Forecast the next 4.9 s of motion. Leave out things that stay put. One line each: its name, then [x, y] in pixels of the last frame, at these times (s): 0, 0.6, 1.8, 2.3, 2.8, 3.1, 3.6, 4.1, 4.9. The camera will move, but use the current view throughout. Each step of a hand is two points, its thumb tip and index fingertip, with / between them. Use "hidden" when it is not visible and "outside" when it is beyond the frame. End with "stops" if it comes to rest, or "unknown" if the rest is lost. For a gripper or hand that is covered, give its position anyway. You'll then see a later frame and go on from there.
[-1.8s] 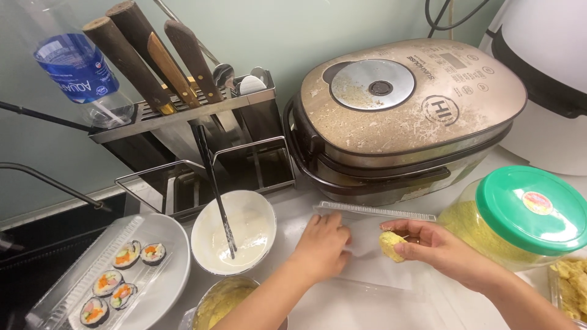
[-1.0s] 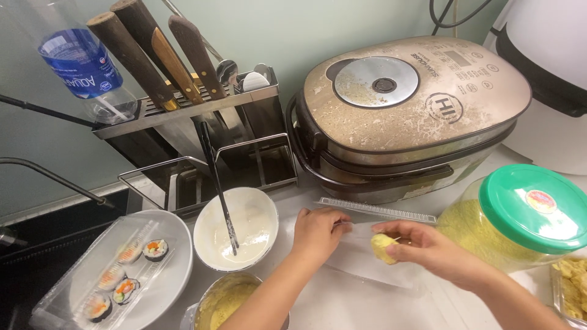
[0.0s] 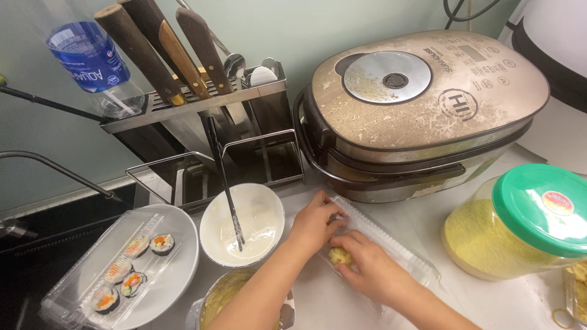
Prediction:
clear plastic clamshell box: [371, 252] [373, 261] [375, 266] [375, 265] [375, 266] [374, 266] [374, 263] [364, 269] [355, 276]
white paper sheet: [374, 248] [369, 260] [371, 264] [368, 261] [369, 263] [369, 264] [370, 263] [362, 278] [362, 278]
left hand: [339, 225]/[342, 218] [336, 227]/[340, 227] [349, 263]/[329, 236] [339, 264]/[320, 239] [340, 266]/[325, 235] [329, 265]/[324, 233] [356, 278]/[333, 232] [344, 293]/[311, 249] [340, 294]/[307, 245]
right hand: [341, 268]/[332, 246] [382, 282]/[368, 264] [370, 289]/[367, 260] [370, 285]/[367, 257] [374, 292]/[370, 262] [383, 296]/[372, 264] [383, 293]/[369, 249] [360, 241]/[359, 219] [353, 230]/[349, 216]

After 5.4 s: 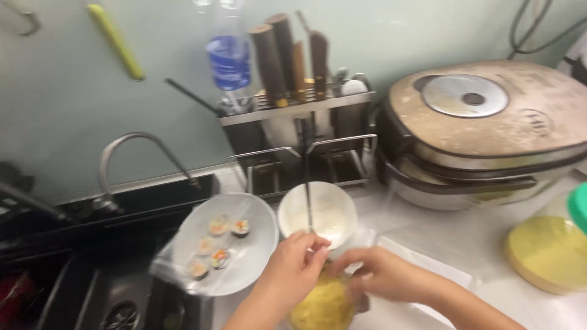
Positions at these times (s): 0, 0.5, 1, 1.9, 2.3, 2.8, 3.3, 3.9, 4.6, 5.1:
sushi roll slice: [240, 228] [240, 228] [240, 231] [306, 214] [301, 216] [306, 227] [304, 231] [299, 214] [315, 201] [307, 203]
pair of black chopsticks: [306, 182] [305, 180] [359, 192] [378, 204] [360, 247] [380, 209] [378, 245] [349, 248] [394, 194] [402, 190]
small steel pot of yellow crumbs: [323, 298] [323, 298] [323, 298] [323, 298] [323, 298] [323, 298] [322, 301] [320, 295] [308, 290] [295, 268]
left hand: [324, 255]/[328, 251] [251, 289]/[256, 280] [231, 240]/[227, 215] [305, 225]/[296, 209] [294, 256]/[288, 245] [279, 304]/[266, 312] [285, 293]/[277, 297] [286, 303]/[293, 296] [268, 301]/[279, 288] [263, 275]/[271, 248]
right hand: [357, 282]/[338, 273] [292, 184]/[305, 194] [330, 187]/[334, 212] [346, 218]/[344, 215] [325, 251]/[323, 239] [355, 201]/[346, 210] [342, 255]/[332, 250] [319, 253]/[317, 240] [391, 173]/[377, 192] [404, 167]/[388, 188]

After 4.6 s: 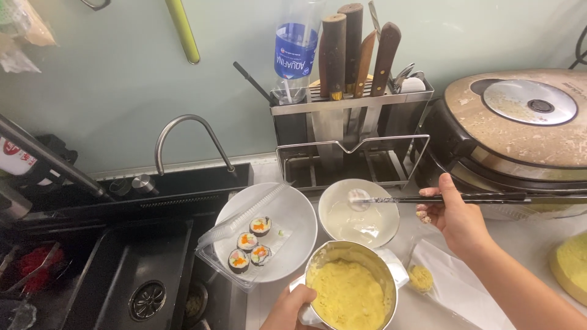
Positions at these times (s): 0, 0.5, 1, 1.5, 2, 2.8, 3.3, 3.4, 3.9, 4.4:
sushi roll slice: [359, 199] [357, 199] [363, 246] [349, 244] [379, 268] hidden hidden hidden [369, 303] hidden
pair of black chopsticks: [442, 199] [458, 194] [468, 159] [353, 157] [354, 176] stops
small steel pot of yellow crumbs: [350, 287] [350, 263] [361, 246] [346, 239] [385, 267] [385, 279] [373, 276] [372, 277] [365, 302] [356, 306]
left hand: [308, 294]/[315, 283] [316, 266]/[318, 241] [320, 240]/[316, 223] [319, 252]/[315, 230] [336, 273]/[337, 244] [349, 271]/[352, 249] [339, 278]/[341, 249] [338, 278]/[336, 248] [329, 300]/[332, 270] [322, 311]/[328, 281]
right hand: [446, 176]/[426, 195] [471, 170]/[450, 191] [459, 145]/[444, 159] [338, 173]/[355, 193] [382, 185]/[376, 188] [368, 298]/[351, 273] [393, 287]/[354, 260] [391, 288]/[357, 259] [380, 324]/[364, 305] outside/[338, 296]

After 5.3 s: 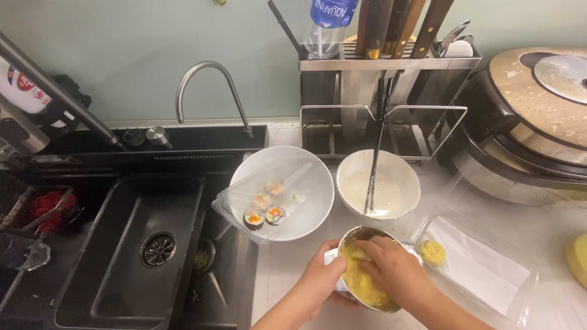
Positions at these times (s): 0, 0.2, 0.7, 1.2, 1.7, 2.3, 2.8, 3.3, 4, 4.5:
left hand: [343, 266]/[348, 244] [340, 265]/[343, 242] [337, 265]/[342, 241] [339, 265]/[342, 240] [338, 264]/[341, 240] [341, 261]/[341, 240] [342, 261]/[342, 240] [339, 263]/[342, 241] [341, 262]/[342, 241] [340, 259]/[335, 241]
right hand: [366, 267]/[358, 247] [362, 268]/[353, 251] [358, 285]/[357, 247] [365, 279]/[359, 240] [363, 267]/[354, 247] [360, 288]/[346, 253] [361, 280]/[341, 246] [356, 267]/[349, 251] [364, 279]/[350, 246] [359, 280]/[341, 252]

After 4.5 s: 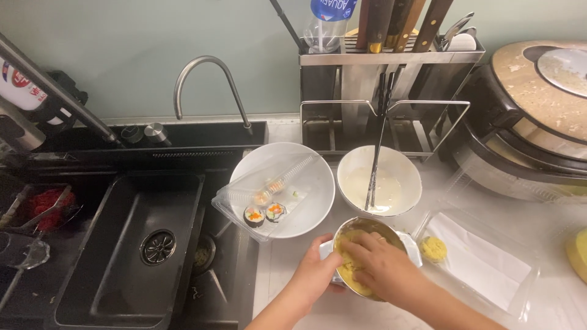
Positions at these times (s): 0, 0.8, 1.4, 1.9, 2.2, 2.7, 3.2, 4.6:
sushi roll slice: hidden [371, 251] [374, 248] [363, 247] [356, 245] [358, 248] [375, 238] hidden
left hand: [342, 256]/[336, 237] [389, 276]/[368, 226] [393, 276]/[370, 223] [349, 240]/[364, 234] [356, 242]/[357, 230] [358, 239]/[365, 231] [348, 235]/[357, 224] [344, 254]/[349, 217]
right hand: [361, 276]/[343, 249] [386, 237]/[363, 242] [380, 246]/[363, 242] [387, 249]/[375, 232] [390, 242]/[381, 233] [369, 277]/[363, 230] [385, 247]/[371, 223] [368, 282]/[352, 257]

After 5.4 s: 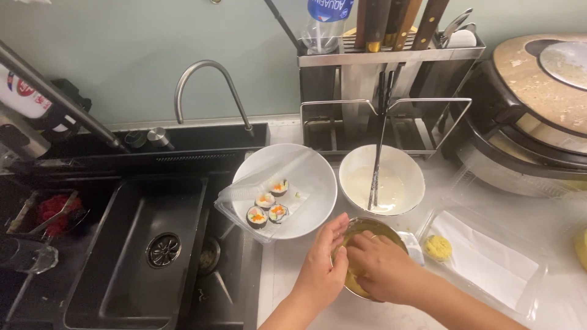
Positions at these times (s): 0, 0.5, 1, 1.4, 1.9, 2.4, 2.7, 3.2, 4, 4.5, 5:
sushi roll slice: hidden hidden [388, 242] [457, 229] [449, 230] stops
sushi roll slice: [278, 214] [278, 214] [278, 214] [278, 214] [278, 214] hidden hidden hidden [377, 189] [377, 181] [377, 189]
pair of black chopsticks: [379, 142] [379, 142] [379, 142] [379, 142] [379, 142] [379, 142] [379, 142] [382, 142] [472, 172] [437, 224] [482, 177]
left hand: [342, 254]/[346, 219] [343, 255]/[346, 219] [346, 260]/[352, 222] [445, 288]/[457, 281] [394, 259]/[389, 254] [296, 204]/[305, 195] [275, 215]/[283, 205] [271, 218]/[285, 216] [368, 190]/[379, 163] [334, 267]/[331, 263] [323, 255]/[317, 270]
right hand: [360, 278]/[348, 258] [364, 280]/[348, 256] [402, 253]/[384, 222] [466, 245]/[447, 211] [443, 234]/[433, 224] [387, 196]/[380, 196] [386, 157]/[391, 153] [371, 147]/[376, 154] [438, 183]/[433, 177] [401, 225]/[399, 211] [448, 172]/[441, 176]

